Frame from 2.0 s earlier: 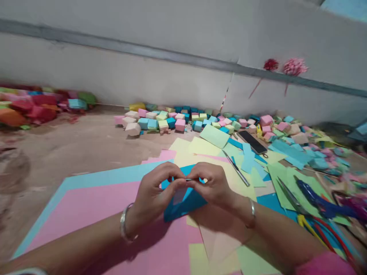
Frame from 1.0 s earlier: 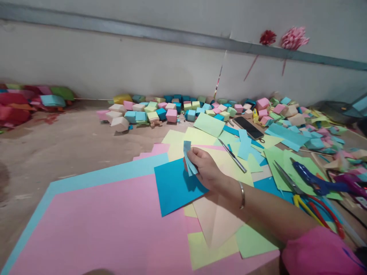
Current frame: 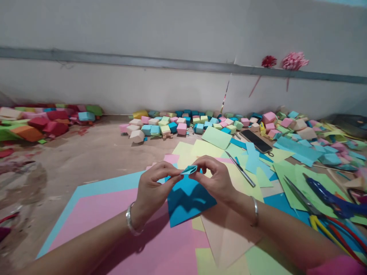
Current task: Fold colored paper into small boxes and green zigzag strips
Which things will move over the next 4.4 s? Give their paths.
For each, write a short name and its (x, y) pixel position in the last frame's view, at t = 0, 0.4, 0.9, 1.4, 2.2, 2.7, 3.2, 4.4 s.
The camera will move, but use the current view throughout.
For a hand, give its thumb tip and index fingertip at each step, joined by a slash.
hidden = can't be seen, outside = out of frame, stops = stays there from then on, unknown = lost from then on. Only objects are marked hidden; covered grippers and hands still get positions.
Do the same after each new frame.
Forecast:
light blue folded paper: (189, 170) (189, 174) (189, 177) (187, 178) (190, 179) (180, 165) (178, 165) (196, 175)
left hand: (182, 176)/(183, 175) (185, 176)/(185, 179) (184, 179)/(183, 183) (186, 180)/(186, 182) (192, 183)/(187, 190) (185, 170)/(185, 180) (184, 174)/(185, 177) (188, 182)/(193, 184)
right hand: (190, 173)/(193, 172) (189, 177)/(193, 179) (186, 184)/(190, 182) (188, 180)/(191, 187) (194, 172)/(195, 175) (205, 197)/(202, 185) unknown

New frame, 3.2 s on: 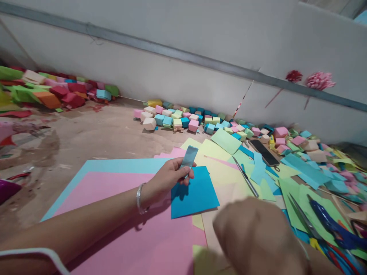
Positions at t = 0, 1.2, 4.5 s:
light blue folded paper: (189, 159) (204, 172) (199, 171)
left hand: (194, 169)/(194, 172) (196, 178)/(199, 181) (191, 165)/(196, 156)

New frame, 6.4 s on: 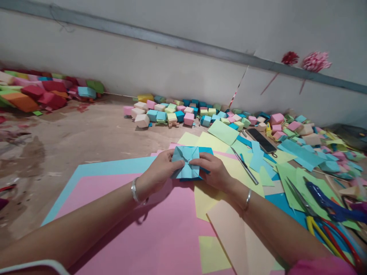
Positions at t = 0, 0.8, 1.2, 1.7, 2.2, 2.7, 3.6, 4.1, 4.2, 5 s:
light blue folded paper: (186, 161) (189, 158) (186, 159) (189, 157) (197, 149) (195, 150) (194, 151) (194, 154) (194, 154) (196, 157)
left hand: (189, 165)/(190, 160) (192, 168)/(191, 166) (191, 167)/(191, 158) (192, 168)/(188, 168) (195, 164)/(187, 151) (193, 157)/(184, 163) (192, 158)/(186, 159) (192, 158)/(184, 159) (192, 158)/(185, 158) (185, 159)/(189, 154)
right hand: (199, 169)/(191, 165) (197, 163)/(200, 167) (196, 171)/(194, 168) (196, 164)/(205, 170) (203, 155)/(208, 160) (201, 157)/(206, 162) (200, 158)/(203, 156) (199, 158)/(202, 160) (201, 157)/(203, 158) (205, 160)/(203, 155)

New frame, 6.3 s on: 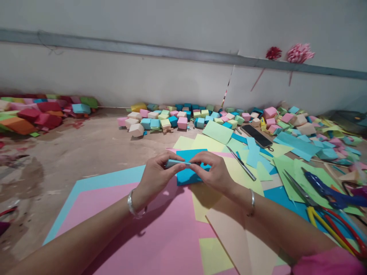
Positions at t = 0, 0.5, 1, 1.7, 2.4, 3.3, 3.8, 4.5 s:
light blue folded paper: (181, 163) (176, 163) (182, 168) (190, 165) (190, 166) (190, 166) (187, 171) (189, 169)
left hand: (187, 164)/(183, 164) (186, 165)/(187, 156) (186, 169)/(193, 166) (188, 169)/(192, 174) (188, 170)/(193, 173) (184, 175)/(191, 180) (191, 172)/(188, 184) (186, 169)/(186, 173)
right hand: (189, 166)/(189, 168) (185, 180)/(180, 178) (196, 167)/(186, 167) (201, 164)/(198, 171) (194, 163)/(196, 167) (192, 165)/(191, 169) (190, 170)/(189, 173) (185, 178)/(190, 181)

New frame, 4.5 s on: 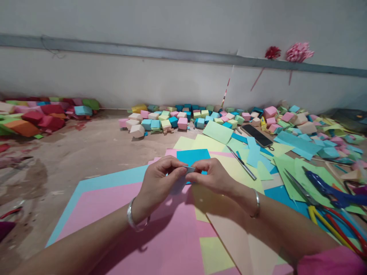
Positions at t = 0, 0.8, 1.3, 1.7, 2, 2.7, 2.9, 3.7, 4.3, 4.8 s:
light blue folded paper: (189, 169) (184, 155) (183, 159) (181, 164) (184, 166) (186, 164) (186, 166) (187, 174) (184, 168) (183, 177)
left hand: (186, 168)/(186, 173) (187, 163)/(186, 163) (186, 167)/(186, 166) (185, 166)/(187, 170) (186, 170)/(185, 168) (181, 167)/(182, 169) (183, 168)/(180, 170) (185, 172)/(182, 176) (191, 179)/(187, 160) (179, 160)/(171, 169)
right hand: (185, 177)/(190, 181) (188, 168)/(188, 166) (188, 169)/(189, 176) (187, 170)/(184, 172) (192, 167)/(187, 168) (193, 165)/(189, 165) (192, 167)/(190, 166) (190, 173)/(193, 179) (191, 172)/(192, 179) (189, 180)/(193, 189)

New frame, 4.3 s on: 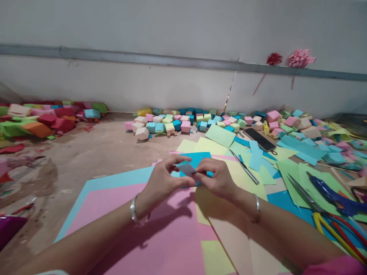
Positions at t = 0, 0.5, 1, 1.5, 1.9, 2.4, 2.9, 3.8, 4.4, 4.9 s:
light blue folded paper: (188, 170) (186, 179) (187, 168) (187, 176) (188, 174) (189, 171) (189, 170) (190, 158) (192, 157) (190, 161)
left hand: (194, 180)/(190, 162) (183, 162)/(176, 170) (194, 182)/(189, 177) (150, 136)/(143, 143) (185, 168)/(186, 168) (191, 173)/(190, 167) (188, 170)/(186, 172) (185, 164)/(184, 162) (185, 164)/(189, 161) (187, 165)/(184, 158)
right hand: (194, 174)/(195, 180) (192, 182)/(196, 191) (191, 176)/(195, 182) (194, 179)/(197, 184) (193, 178)/(197, 183) (196, 169)/(199, 177) (192, 172)/(194, 177) (201, 162)/(202, 161) (202, 159)/(202, 156) (207, 162)/(197, 162)

